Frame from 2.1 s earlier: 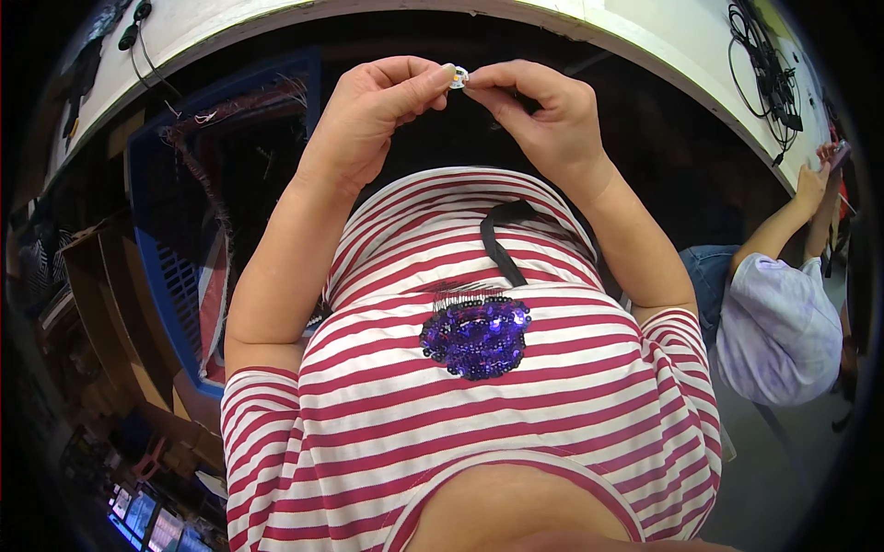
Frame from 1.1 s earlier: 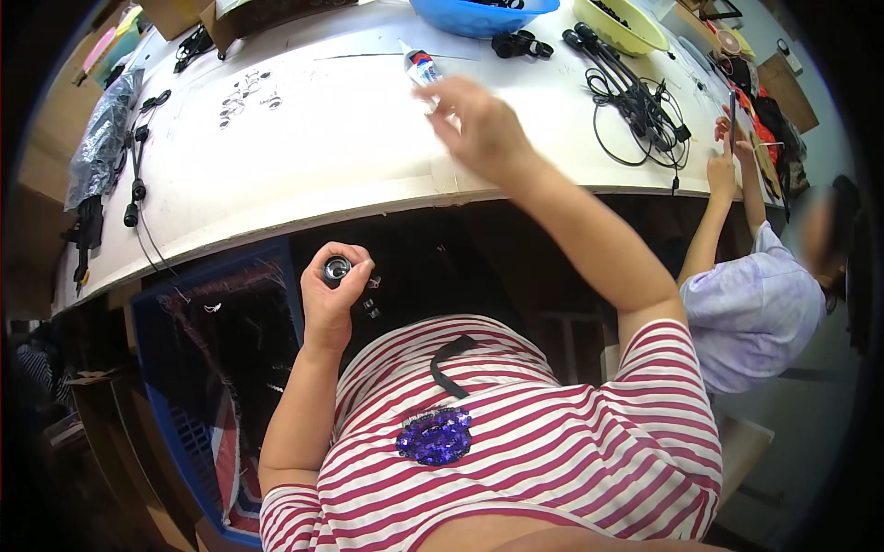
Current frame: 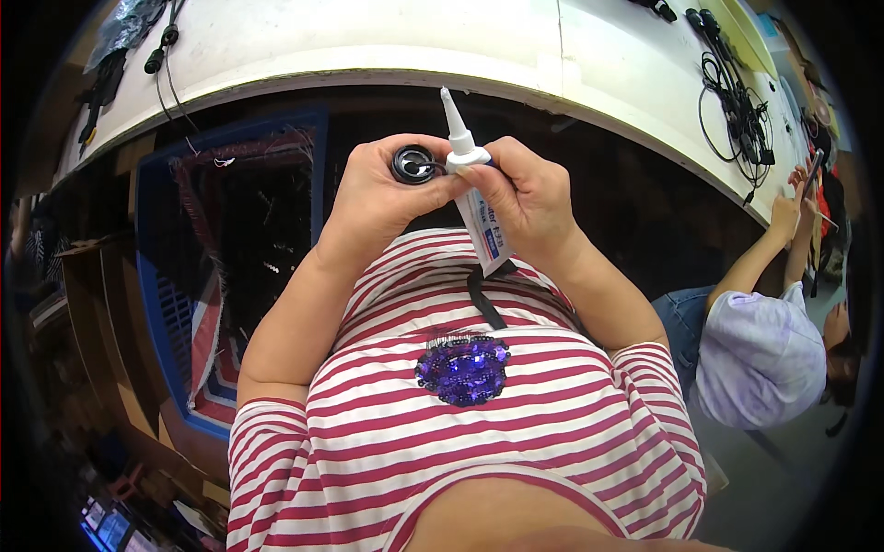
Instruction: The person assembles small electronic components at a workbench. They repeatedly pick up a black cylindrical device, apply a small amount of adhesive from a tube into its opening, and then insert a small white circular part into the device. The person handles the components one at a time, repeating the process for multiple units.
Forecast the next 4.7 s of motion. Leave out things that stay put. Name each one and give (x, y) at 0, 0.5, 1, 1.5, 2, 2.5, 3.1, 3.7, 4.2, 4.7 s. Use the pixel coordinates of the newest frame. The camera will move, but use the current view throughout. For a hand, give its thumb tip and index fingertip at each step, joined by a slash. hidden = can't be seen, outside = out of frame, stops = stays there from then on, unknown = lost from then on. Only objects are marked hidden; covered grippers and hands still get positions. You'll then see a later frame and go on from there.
black gooseneck lamp with cylindrical head: (412, 164) (421, 173) (415, 174) (418, 167) (406, 167) (404, 173) (411, 150) (420, 142) (413, 137) (386, 105)
white adhesive tube: (478, 204) (484, 222) (475, 223) (519, 215) (562, 232) (513, 266) (568, 211) (559, 5) outside outside
left hand: (464, 184)/(458, 157) (472, 197)/(466, 176) (467, 196)/(461, 177) (479, 202)/(473, 161) (447, 187)/(455, 161) (438, 194)/(452, 165) (461, 175)/(459, 145) (440, 176)/(452, 120) (432, 168)/(446, 110) (416, 143)/(421, 77)
right hand: (463, 170)/(476, 171) (469, 182)/(486, 194) (461, 180)/(481, 195) (505, 166)/(506, 187) (510, 160)/(532, 225) (463, 210)/(458, 231) (505, 151)/(501, 191) outside outside (414, 222)/(406, 196)

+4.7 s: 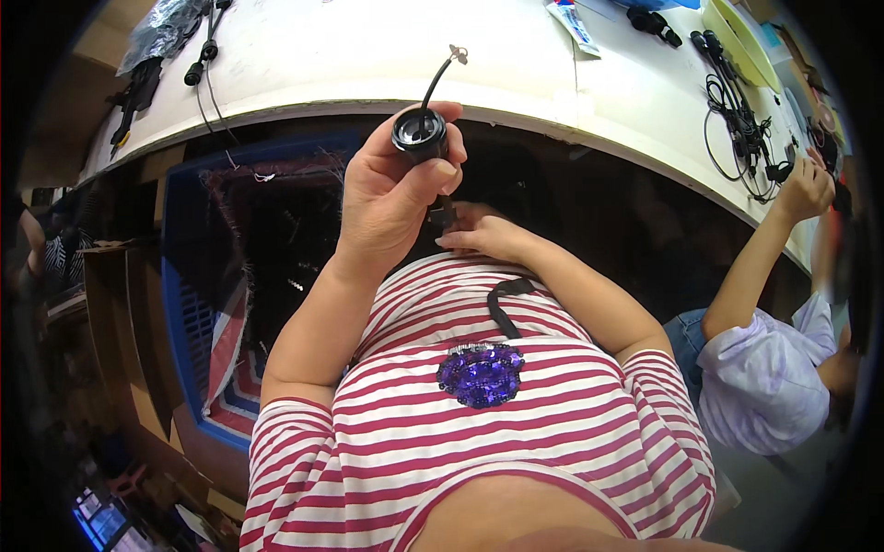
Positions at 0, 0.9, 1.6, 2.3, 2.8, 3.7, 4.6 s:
black gooseneck lamp with cylindrical head: (420, 134) (469, 152) (344, 110) (417, 117) (482, 155) (456, 144) (486, 200)
small clear round lens: hidden hidden hidden (418, 108) (484, 153) (457, 140) hidden
black ring cap: hidden hidden hidden hidden hidden (637, 60) (502, 196)
left hand: (454, 170)/(457, 112) (502, 193)/(502, 131) (351, 131)/(375, 90) (417, 139)/(435, 121) (483, 180)/(499, 155) (462, 170)/(474, 147) (491, 221)/(499, 201)
right hand: (442, 244)/(434, 220) (447, 232)/(455, 238) (381, 13)/outside (433, 118)/(410, 92) (532, 151)/(506, 110) (632, 64)/(636, 47) (515, 220)/(498, 171)

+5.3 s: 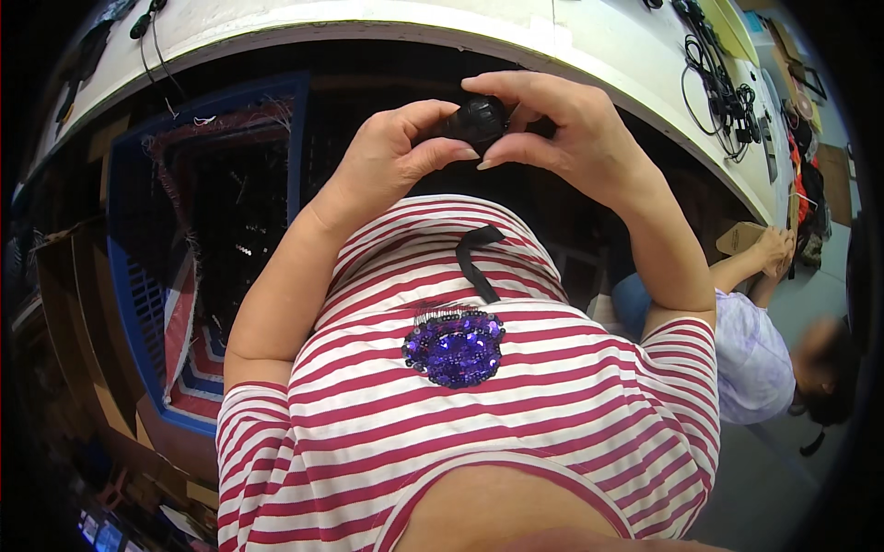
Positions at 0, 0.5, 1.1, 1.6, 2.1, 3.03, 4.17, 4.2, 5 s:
black gooseneck lamp with cylindrical head: (466, 124) (472, 128) (471, 117) (457, 95) (283, 14) hidden hidden hidden hidden
black gooseneck lamp with cylindrical head: (157, 4) (157, 4) (157, 4) (157, 4) (157, 4) (157, 4) (169, 12) (175, 8) (83, 69)
black ring cap: (485, 120) (491, 127) (488, 110) (459, 85) outside hidden hidden hidden hidden
left hand: (465, 153)/(470, 134) (475, 158)/(477, 129) (466, 143)/(469, 120) (440, 122)/(429, 120) (273, 13)/outside (327, 31)/(370, 16) outside/(167, 9) outside/(171, 7) unknown
right hand: (499, 151)/(482, 94) (493, 158)/(505, 112) (486, 131)/(504, 108) (462, 124)/(490, 91) (421, 175)/(419, 181) unknown

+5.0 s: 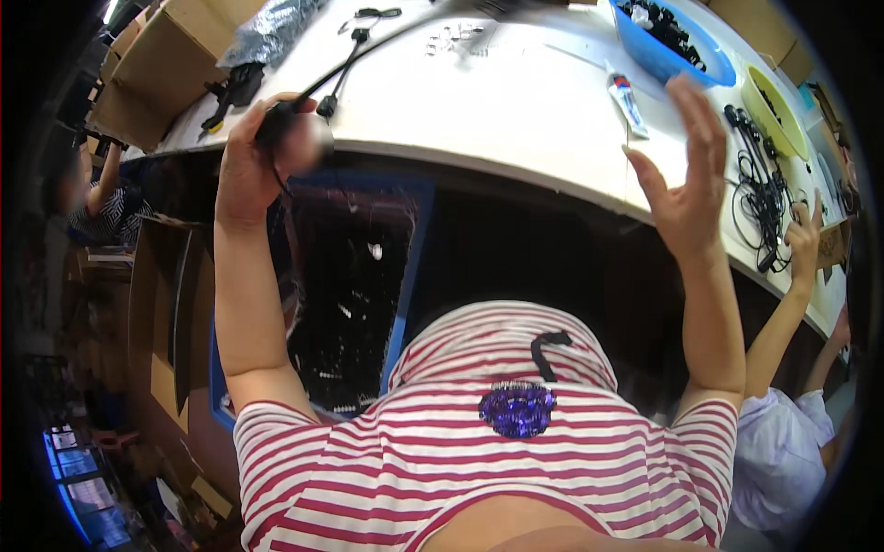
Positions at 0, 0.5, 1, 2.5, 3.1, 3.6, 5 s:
black gooseneck lamp with cylindrical head: (279, 124) (440, 182) (346, 184) (542, 257) (572, 261) (583, 273) (578, 248)
left hand: (258, 100)/(315, 104) (368, 166)/(399, 165) (326, 195)/(362, 137) (503, 220)/(504, 202) (517, 221)/(511, 216) (528, 230)/(520, 227) (532, 234)/(528, 236)
right hand: (632, 150)/(662, 91) (575, 255)/(592, 254) (519, 260)/(528, 238) (525, 236)/(521, 250) (548, 235)/(547, 237) (547, 237)/(546, 237) (546, 235)/(546, 223)

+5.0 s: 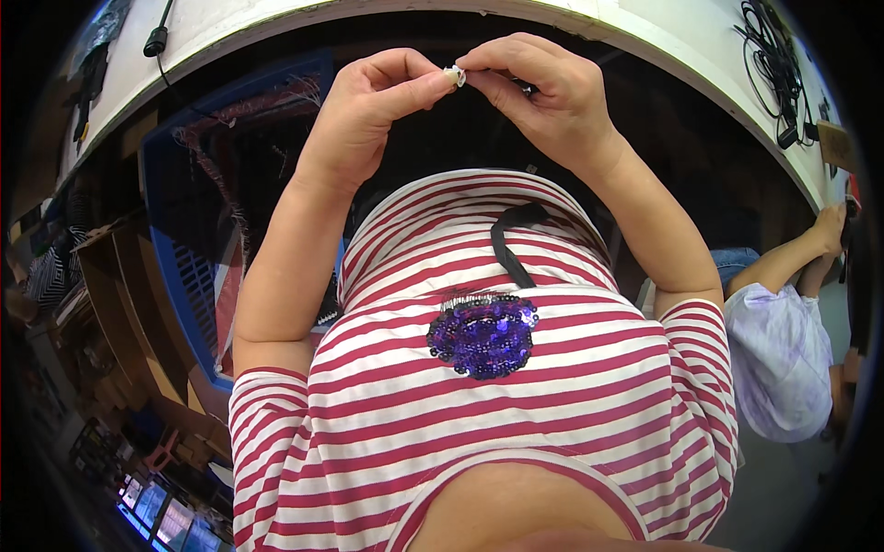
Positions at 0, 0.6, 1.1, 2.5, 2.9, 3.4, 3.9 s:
left hand: (449, 81)/(446, 85) (431, 81)/(434, 96) (437, 80)/(435, 96) (436, 95)/(429, 102) (448, 91)/(440, 100) (447, 82)/(450, 90) (451, 81)/(454, 89)
right hand: (476, 78)/(470, 60) (479, 89)/(470, 68) (473, 90)/(470, 69) (471, 99)/(470, 85) (481, 94)/(479, 78) stops

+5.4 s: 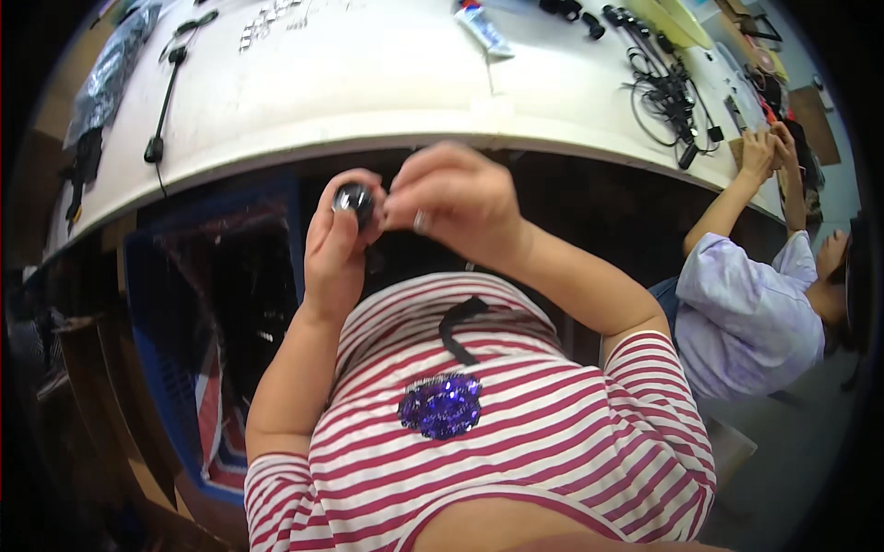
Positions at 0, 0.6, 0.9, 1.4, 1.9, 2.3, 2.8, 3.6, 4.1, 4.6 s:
black gooseneck lamp with cylindrical head: (352, 204) (337, 208) (343, 180) (354, 226) (366, 228) (362, 230) (350, 236) (348, 235) (376, 237) (368, 231)
white adhesive tube: (482, 29) (483, 34) (430, 166) (409, 250) (420, 257) (417, 263) (398, 279) (462, 278) (501, 237) (453, 272)
left hand: (363, 206)/(375, 186) (375, 203)/(367, 206) (390, 182)/(384, 162) (400, 230)/(397, 210) (409, 238)/(404, 222) (407, 240)/(402, 228) (394, 247)/(391, 233) (384, 247)/(385, 227) (380, 277)/(397, 210) (414, 246)/(409, 221)
right hand: (403, 209)/(399, 205) (466, 11)/(484, 6) (420, 120)/(426, 123) (401, 217)/(420, 219) (408, 226)/(424, 234) (403, 228)/(420, 236) (387, 234)/(411, 241) (429, 212)/(439, 255) (484, 160)/(463, 188) (440, 227)/(444, 233)

